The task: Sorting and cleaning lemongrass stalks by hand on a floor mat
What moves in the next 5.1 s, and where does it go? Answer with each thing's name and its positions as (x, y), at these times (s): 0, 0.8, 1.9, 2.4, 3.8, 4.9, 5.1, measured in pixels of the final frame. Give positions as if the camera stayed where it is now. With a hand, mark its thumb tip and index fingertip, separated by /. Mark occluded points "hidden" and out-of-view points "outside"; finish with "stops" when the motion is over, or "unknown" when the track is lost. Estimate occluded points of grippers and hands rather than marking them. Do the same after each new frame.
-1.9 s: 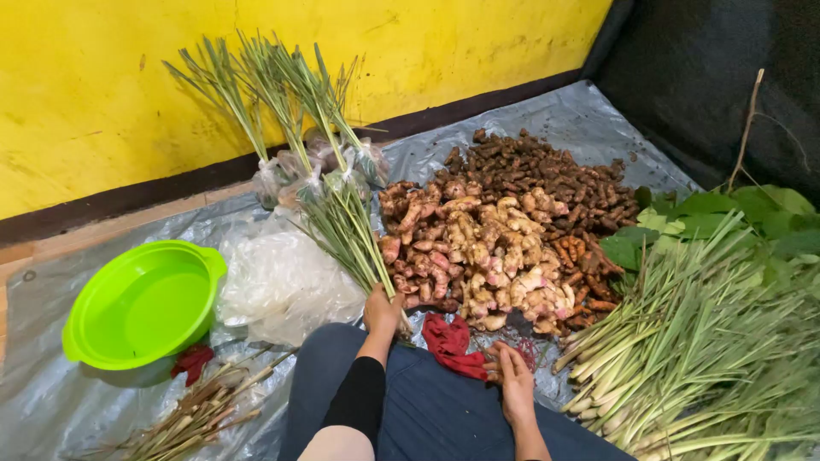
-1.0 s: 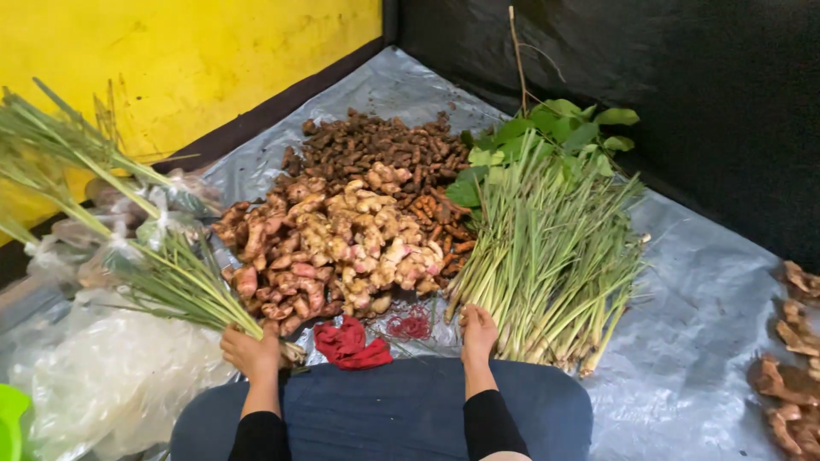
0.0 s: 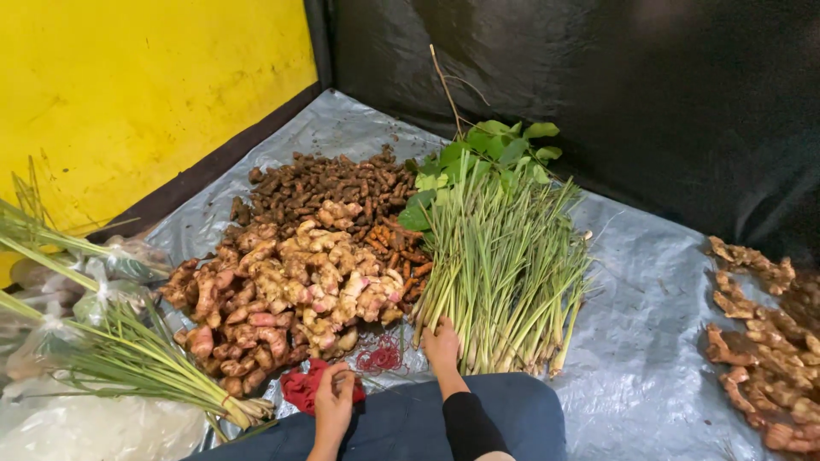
small bundle of lemongrass stalks: (445, 266) (437, 281) (434, 273) (429, 278) (390, 283) (365, 293) (358, 294)
left hand: (351, 374)/(347, 365) (402, 351)/(397, 344) (421, 338)/(419, 330) (402, 365)/(408, 380) (368, 374)/(385, 400) (368, 379)/(382, 385) (362, 380)/(378, 384)
right hand: (428, 326)/(440, 317) (396, 353)/(396, 366) (428, 337)/(423, 347) (425, 337)/(425, 353) (367, 348)/(370, 356) (460, 340)/(473, 328) (434, 334)/(455, 348)

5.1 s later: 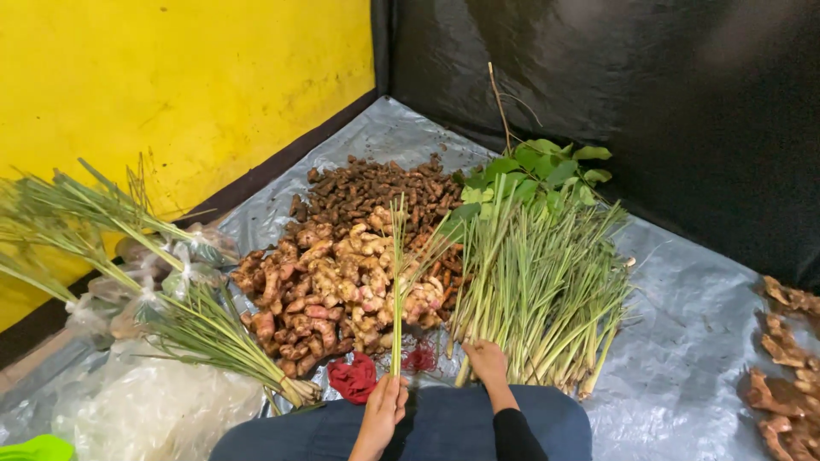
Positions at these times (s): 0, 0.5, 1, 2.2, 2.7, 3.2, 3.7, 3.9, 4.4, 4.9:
small bundle of lemongrass stalks: (397, 301) (404, 304) (390, 295) (444, 278) (352, 290) (311, 434) (378, 416) (382, 415) (366, 446) (369, 446)
left hand: (396, 378)/(409, 384) (394, 371)/(411, 364) (384, 369)/(406, 373) (369, 359)/(396, 350) (397, 360)/(404, 336) (380, 393)/(385, 384) (394, 407)/(383, 407) (398, 403)/(388, 404) (396, 384)/(392, 397) (385, 373)/(398, 395)
right hand: (462, 342)/(481, 358) (405, 360)/(408, 381) (389, 358)/(388, 362) (406, 331)/(406, 342) (399, 355)/(393, 357) (401, 368)/(401, 367) (381, 363)/(389, 378) (388, 359)/(392, 385) (436, 371)/(438, 376) (441, 358)/(442, 355)

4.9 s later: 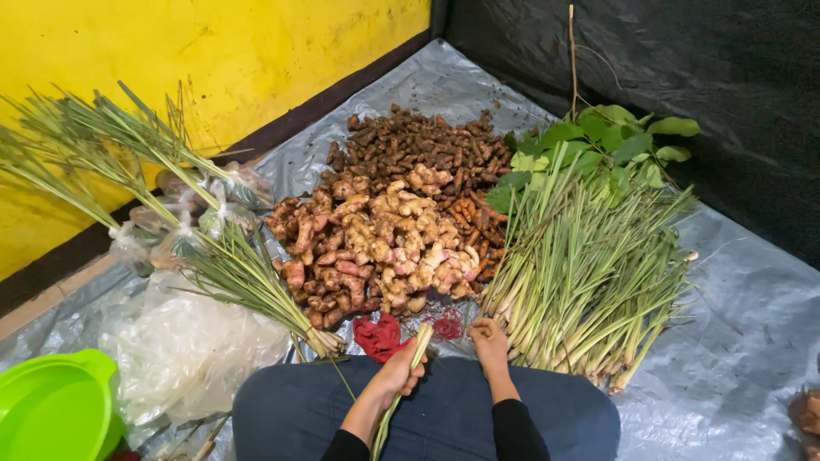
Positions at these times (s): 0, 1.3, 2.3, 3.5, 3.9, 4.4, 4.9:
small bundle of lemongrass stalks: (391, 405) (398, 413) (393, 409) (343, 277) (269, 262) (245, 252) (262, 253)
left hand: (414, 337)/(424, 360) (427, 351)/(444, 357) (408, 324)/(412, 339) (410, 337)/(415, 339) (331, 305)/(326, 299) (319, 296)/(312, 287) (272, 255)/(255, 258)
right hand: (470, 330)/(471, 326) (420, 355)/(421, 342) (452, 334)/(435, 317) (417, 339)/(406, 330) (401, 333)/(399, 321) (351, 328)/(354, 299) (343, 332)/(342, 320)

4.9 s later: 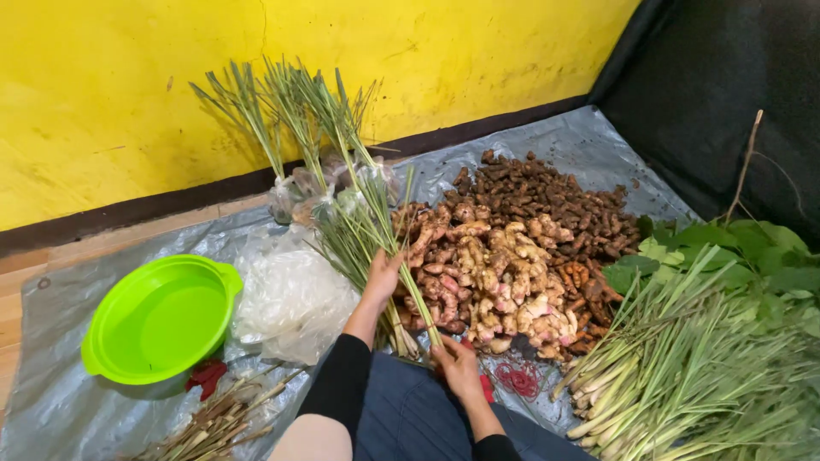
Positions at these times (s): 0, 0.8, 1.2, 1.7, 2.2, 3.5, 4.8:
small bundle of lemongrass stalks: (391, 246) (368, 260) (368, 260) (389, 271) stops
left hand: (401, 251)/(381, 248) (399, 310)/(375, 305) (394, 311)/(377, 303) (442, 329)/(440, 324) (462, 344)/(462, 339) (502, 353)/(497, 346) (526, 373)/(524, 366)
right hand: (432, 346)/(433, 334) (408, 332)/(401, 315) (411, 329)/(410, 316) (539, 374)/(537, 375) (550, 400)/(544, 400) (541, 397)/(537, 397) (559, 382)/(557, 386)

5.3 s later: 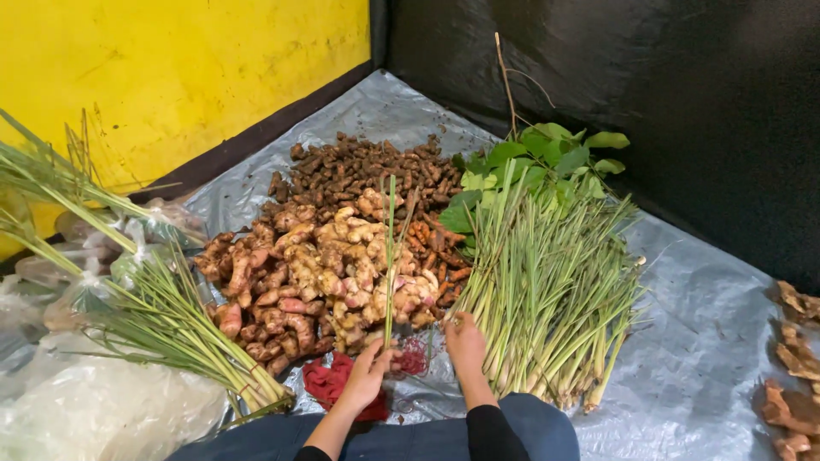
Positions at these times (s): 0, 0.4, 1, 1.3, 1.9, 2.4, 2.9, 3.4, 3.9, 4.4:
small bundle of lemongrass stalks: (389, 275) (389, 273) (375, 273) (379, 260) (377, 254) (372, 250) (357, 257) (342, 256) (285, 302) (255, 357)
left hand: (391, 350)/(398, 342) (394, 349)/(400, 344) (386, 344)/(392, 331) (390, 348)/(390, 328) (386, 345)/(390, 337) (383, 345)/(387, 335) (373, 343)/(373, 326) (376, 342)/(374, 325) (381, 354)/(378, 335) (383, 358)/(385, 337)
right hand: (447, 321)/(455, 316) (449, 329)/(460, 331) (404, 352)/(405, 345) (390, 362)/(388, 355) (465, 336)/(480, 323) (442, 336)/(444, 330) (374, 368)/(371, 353) (381, 360)/(380, 353) (388, 350)/(381, 343) (393, 345)/(388, 346)

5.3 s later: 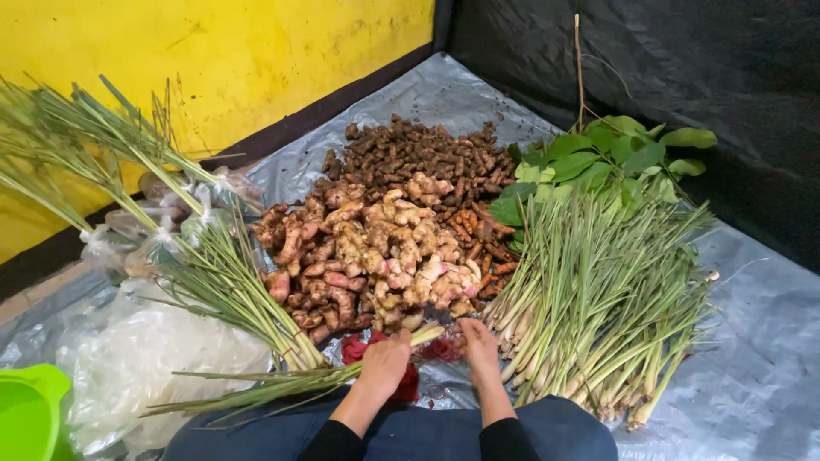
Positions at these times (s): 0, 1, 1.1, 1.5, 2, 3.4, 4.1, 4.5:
small bundle of lemongrass stalks: (320, 376) (323, 373) (323, 375) (324, 375) (329, 374) (335, 375) (339, 371) (340, 368)
left hand: (412, 347)/(402, 341) (419, 334)/(409, 318) (418, 334)/(409, 318) (419, 334)/(406, 322) (422, 339)/(409, 331) (419, 330)/(410, 326) (409, 341)/(412, 336) (400, 321)/(402, 305)
right hand: (464, 319)/(456, 320) (441, 368)/(442, 372) (443, 366)/(439, 368) (432, 402)/(434, 384) (441, 343)/(443, 341) (462, 324)/(464, 325) (422, 353)/(413, 355) (465, 327)/(443, 308)

